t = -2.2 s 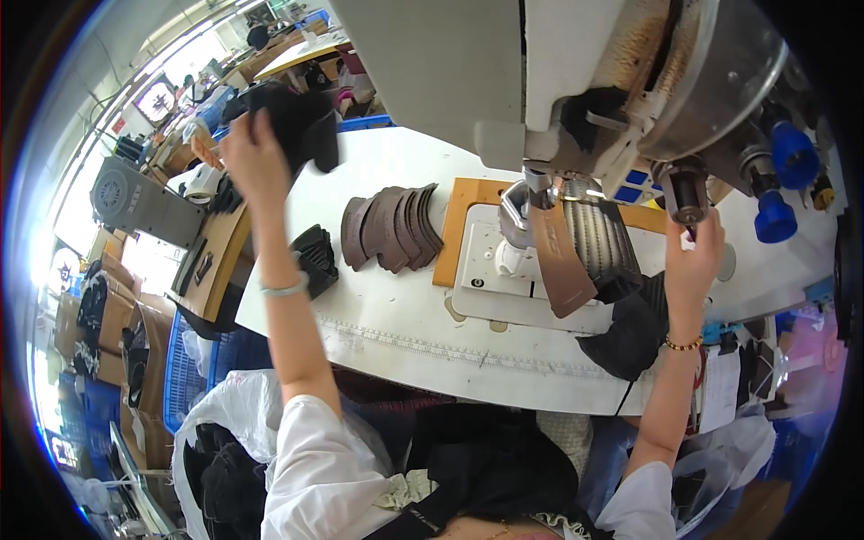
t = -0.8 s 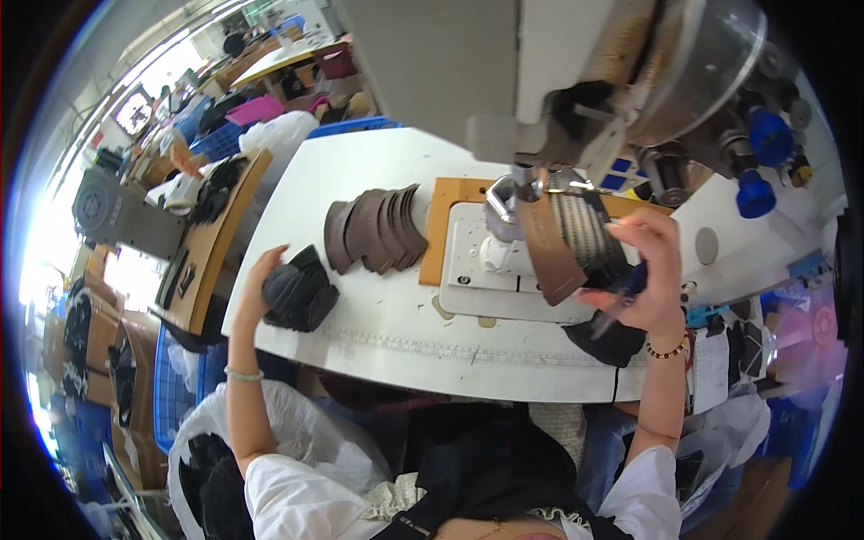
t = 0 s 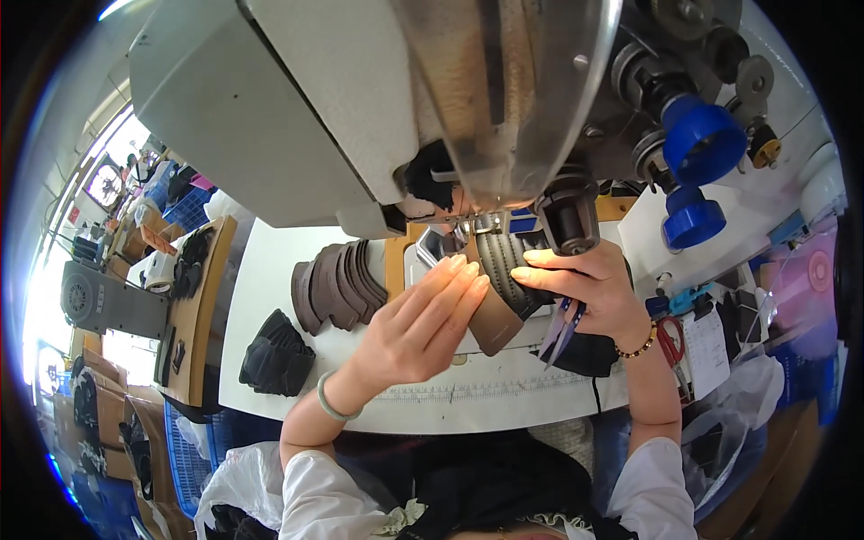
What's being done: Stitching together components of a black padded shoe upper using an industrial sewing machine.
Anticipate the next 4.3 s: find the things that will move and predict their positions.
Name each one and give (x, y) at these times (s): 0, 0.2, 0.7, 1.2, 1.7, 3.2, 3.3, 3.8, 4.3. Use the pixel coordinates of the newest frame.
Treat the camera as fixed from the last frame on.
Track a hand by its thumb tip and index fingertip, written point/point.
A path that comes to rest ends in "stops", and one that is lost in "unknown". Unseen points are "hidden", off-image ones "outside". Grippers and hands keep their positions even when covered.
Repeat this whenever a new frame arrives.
blue-handled thread snips: (563, 328) (550, 329) (561, 324) (552, 317) (555, 310) (569, 291) (577, 288) (576, 285) (573, 279)
black ribbed padded panel: (514, 270) (513, 269) (517, 270) (513, 263) (511, 264) (514, 257) (513, 256) (513, 249) (524, 249)
curved brown leather strip: (489, 308) (492, 312) (501, 313) (484, 297) (484, 295) (467, 255) (466, 252) (466, 247) (459, 240)
left hand: (453, 314)/(474, 278) (455, 320)/(472, 278) (464, 313)/(479, 284) (451, 303)/(472, 265) (451, 305)/(472, 273) (474, 289)/(478, 285) (476, 290)/(481, 286) (462, 275)/(471, 265) (463, 269)/(470, 259)
right hand: (552, 302)/(519, 277) (548, 302)/(515, 280) (547, 303)/(518, 278) (543, 289)/(516, 265) (542, 289)/(518, 267) (551, 270)/(518, 252) (559, 272)/(527, 251) (568, 271)/(533, 252) (556, 267)/(549, 254)

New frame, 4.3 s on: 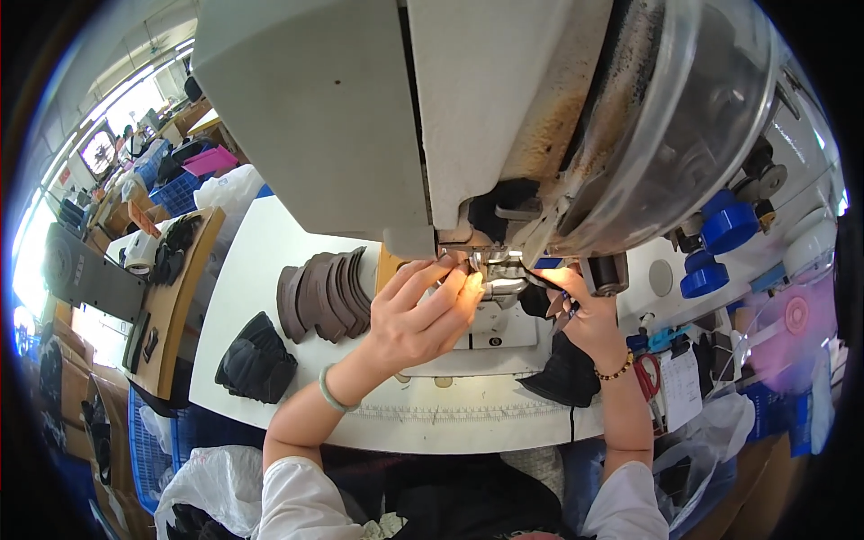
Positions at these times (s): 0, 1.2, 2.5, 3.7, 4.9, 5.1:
blue-handled thread snips: (566, 313) (568, 300) (576, 391) (538, 376) (545, 359) (545, 361)
black ribbed padded panel: (521, 281) (532, 289) (544, 274) hidden hidden hidden
black ribbed padded panel: (563, 375) (563, 375) (545, 346) (511, 319) stops
curved brown leather strip: hidden hidden (293, 294) (456, 350) (494, 356) (493, 356)
left hand: (465, 295)/(475, 286) (453, 280)/(457, 270) (326, 282)/(308, 281) (434, 325)/(454, 313) (448, 324)/(478, 288) (447, 322)/(476, 288)
right hand: (550, 301)/(546, 288) (572, 291)/(554, 251) (560, 367)/(564, 330) (529, 348)/(518, 308) (532, 339)/(519, 296) (529, 340)/(519, 298)

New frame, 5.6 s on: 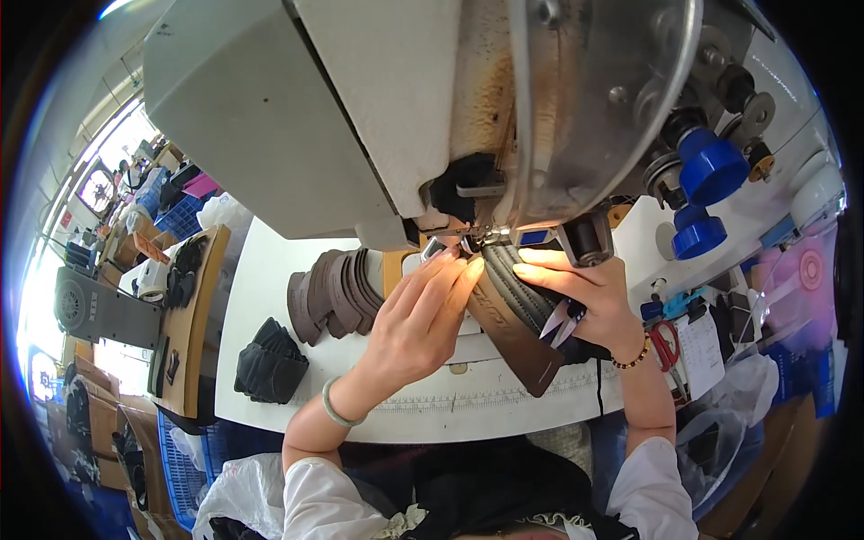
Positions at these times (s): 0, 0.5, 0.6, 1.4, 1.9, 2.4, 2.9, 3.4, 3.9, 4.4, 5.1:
blue-handled thread snips: (563, 320) (577, 329) (578, 328) (565, 330) (564, 327) (565, 336) (552, 327) (546, 321) (571, 196) hidden hidden
black ribbed padded panel: (524, 290) (528, 305) (529, 305) (524, 288) (524, 290) (521, 288) (518, 278) (512, 274) (526, 267) stops
curved brown leather strip: (508, 328) (450, 291) (466, 312) (505, 320) (505, 326) (506, 334) (496, 316) (492, 307) (483, 295) stops
left hand: (447, 301)/(474, 266) (425, 296)/(445, 267) (427, 298)/(451, 269) (455, 299)/(474, 272) (460, 316)/(483, 292) (461, 327)/(485, 297) (458, 303)/(478, 277) (462, 300)/(479, 275) (396, 227)/(404, 209) (438, 213)/(437, 206) (449, 203)/(432, 187)
right hand: (539, 305)/(524, 271) (543, 321)/(524, 286) (543, 319)/(524, 286) (537, 313)/(521, 279) (547, 299)/(521, 278) (546, 309)/(522, 288) (537, 304)/(515, 273) (535, 302)/(514, 270) (547, 207)/(554, 177) (525, 192)/(525, 182) (538, 201)/(539, 200)

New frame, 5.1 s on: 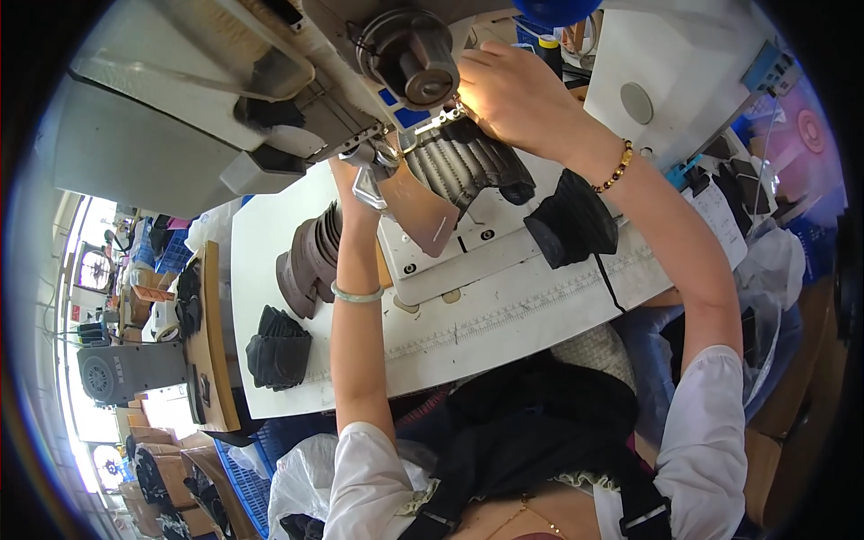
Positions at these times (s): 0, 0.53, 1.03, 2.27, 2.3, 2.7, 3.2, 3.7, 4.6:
blue-handled thread snips: hidden hidden (566, 86) (302, 349) (303, 346) (351, 365) (527, 212) (528, 210) (514, 196)
black ribbed padded panel: hidden hidden (190, 236) (271, 339) (275, 337) (288, 349) (279, 351) stops
curved brown leather strip: (419, 209) (419, 209) (419, 209) (419, 209) (419, 209) (419, 209) (428, 216) (437, 222) (428, 208)
left hand: (389, 134)/(369, 126) (388, 151)/(386, 141) (160, 249)/(155, 258) (275, 327)/(263, 329) (277, 322)/(263, 325) (250, 336)/(248, 325) (412, 263)/(404, 203) (417, 251)/(421, 199) (417, 240)/(418, 197)
right hand: (469, 98)/(470, 96) (474, 101)/(465, 82) (541, 88)/(546, 63) (308, 381)/(296, 362) (309, 375)/(296, 354) (335, 385)/(335, 366) (532, 190)/(466, 163) (513, 183)/(460, 181) (496, 194)/(460, 178)

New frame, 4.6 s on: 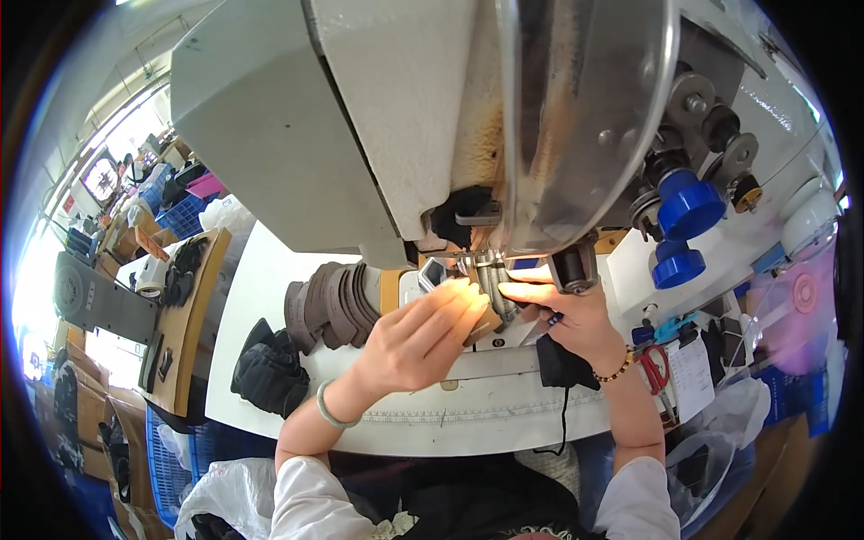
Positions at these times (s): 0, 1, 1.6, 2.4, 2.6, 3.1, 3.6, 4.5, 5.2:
blue-handled thread snips: (543, 324) (538, 336) (563, 332) (549, 328) (547, 310) (543, 315) (541, 308) (605, 291) (543, 374)
black ribbed padded panel: (502, 290) (497, 290) (507, 291) (501, 283) (523, 289) (523, 292) (516, 276) (532, 261) hidden
curved brown leather strip: (482, 317) (472, 290) (471, 288) (468, 278) hidden hidden hidden hidden hidden
black ribbed padded panel: (564, 363) (564, 363) (564, 363) (564, 363) (564, 363) (564, 363) (564, 363) (502, 334) (515, 321)
left hand: (452, 333)/(472, 302) (476, 327)/(482, 318) (470, 330)/(483, 321) (456, 302)/(466, 291) (450, 294)/(456, 282) (446, 294)/(452, 282) (444, 286)/(449, 271) (442, 356)/(459, 319) (417, 306)/(413, 317)
right hand: (526, 316)/(507, 296) (519, 314)/(506, 300) (531, 326)/(522, 298) (544, 311)/(520, 291) (550, 295)/(519, 272) (542, 301)/(526, 278) (539, 296)/(524, 258) (570, 310)/(561, 280) (531, 338)/(510, 306)

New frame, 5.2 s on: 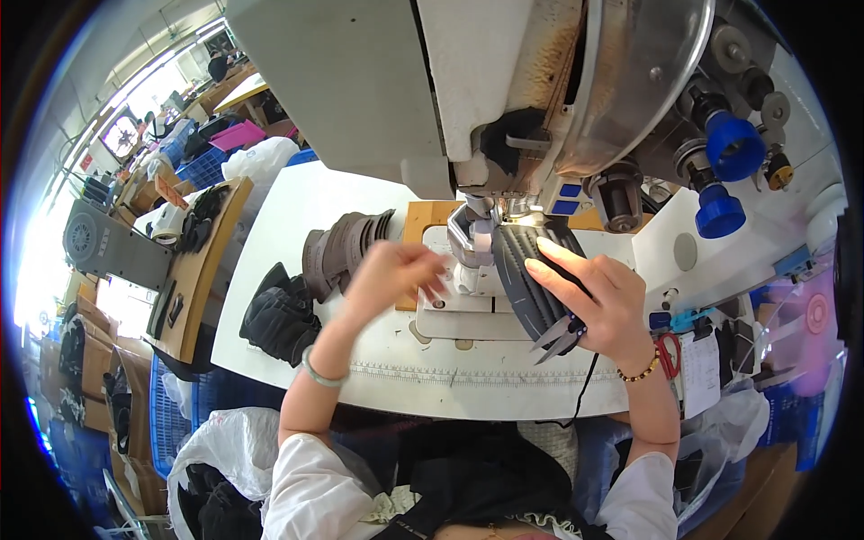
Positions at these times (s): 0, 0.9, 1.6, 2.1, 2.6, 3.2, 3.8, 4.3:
blue-handled thread snips: (560, 337) (545, 345) (551, 342) (561, 335) (564, 328) (566, 319) stops
curved brown leather strip: hidden (483, 296) (499, 307) (507, 317) (511, 311) (515, 306) (481, 306) (520, 320)
left hand: (438, 258)/(431, 271) (471, 313)/(488, 258) (464, 292)/(498, 259) (460, 279)/(501, 249) (458, 273)/(503, 240) (462, 270)/(502, 238) (468, 276)/(481, 252) (477, 290)/(499, 264)
right hand: (551, 299)/(534, 262) (532, 308)/(527, 267) (541, 306)/(533, 270) (536, 312)/(534, 265) (534, 303)/(536, 256) (540, 296)/(537, 252) (546, 298)/(538, 271) (548, 304)/(538, 273)

